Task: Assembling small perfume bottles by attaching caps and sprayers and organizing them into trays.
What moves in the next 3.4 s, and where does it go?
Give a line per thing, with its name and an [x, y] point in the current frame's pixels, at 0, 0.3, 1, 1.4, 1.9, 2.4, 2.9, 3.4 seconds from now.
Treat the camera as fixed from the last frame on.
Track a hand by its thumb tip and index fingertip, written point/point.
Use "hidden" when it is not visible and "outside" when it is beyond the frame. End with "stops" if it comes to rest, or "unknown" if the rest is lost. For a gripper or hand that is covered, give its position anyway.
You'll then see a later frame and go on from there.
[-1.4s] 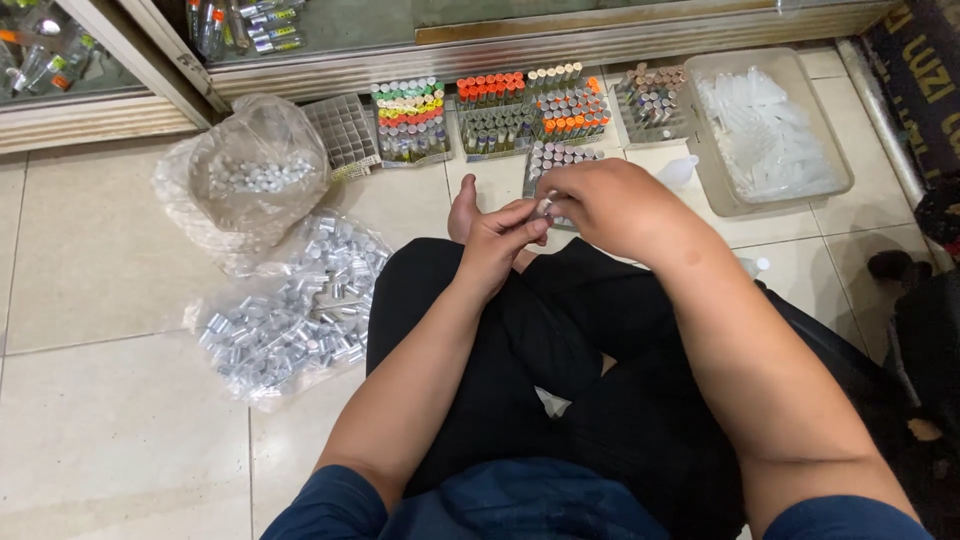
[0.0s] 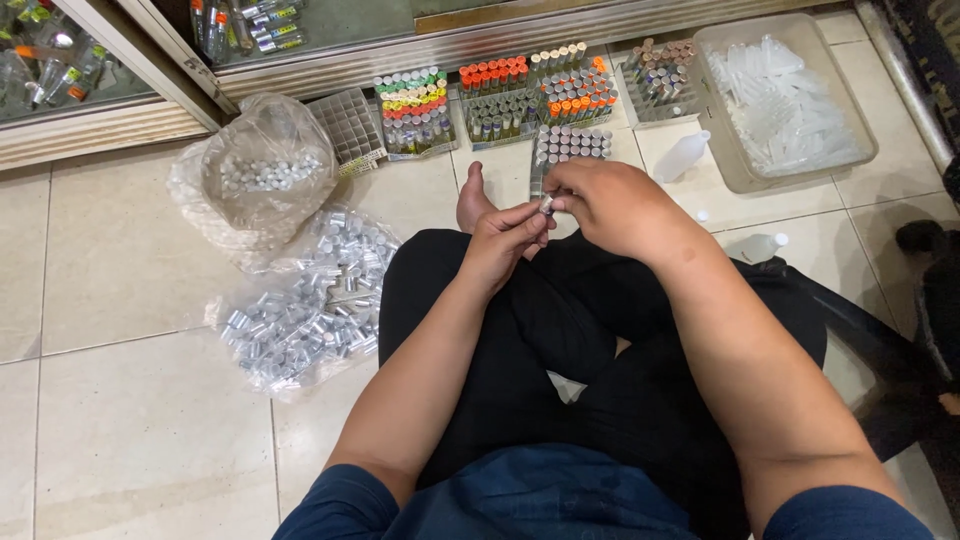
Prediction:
small perfume bottle with silver cap: [545, 207] [549, 212] [565, 228] [575, 249] [609, 261] [608, 252] [619, 244] [656, 171]
left hand: [546, 221]/[548, 198] [545, 225]/[548, 204] [559, 236]/[563, 218] [569, 248]/[576, 237] [596, 265]/[611, 263] [596, 255]/[606, 266] [588, 235]/[603, 239] [534, 76]/[636, 78]
right hand: [555, 198]/[550, 193] [559, 205]/[553, 199] [572, 236]/[568, 204] [574, 259]/[583, 244] [603, 256]/[645, 261] [593, 253]/[630, 265] [595, 246]/[624, 258] [639, 159]/[631, 168]

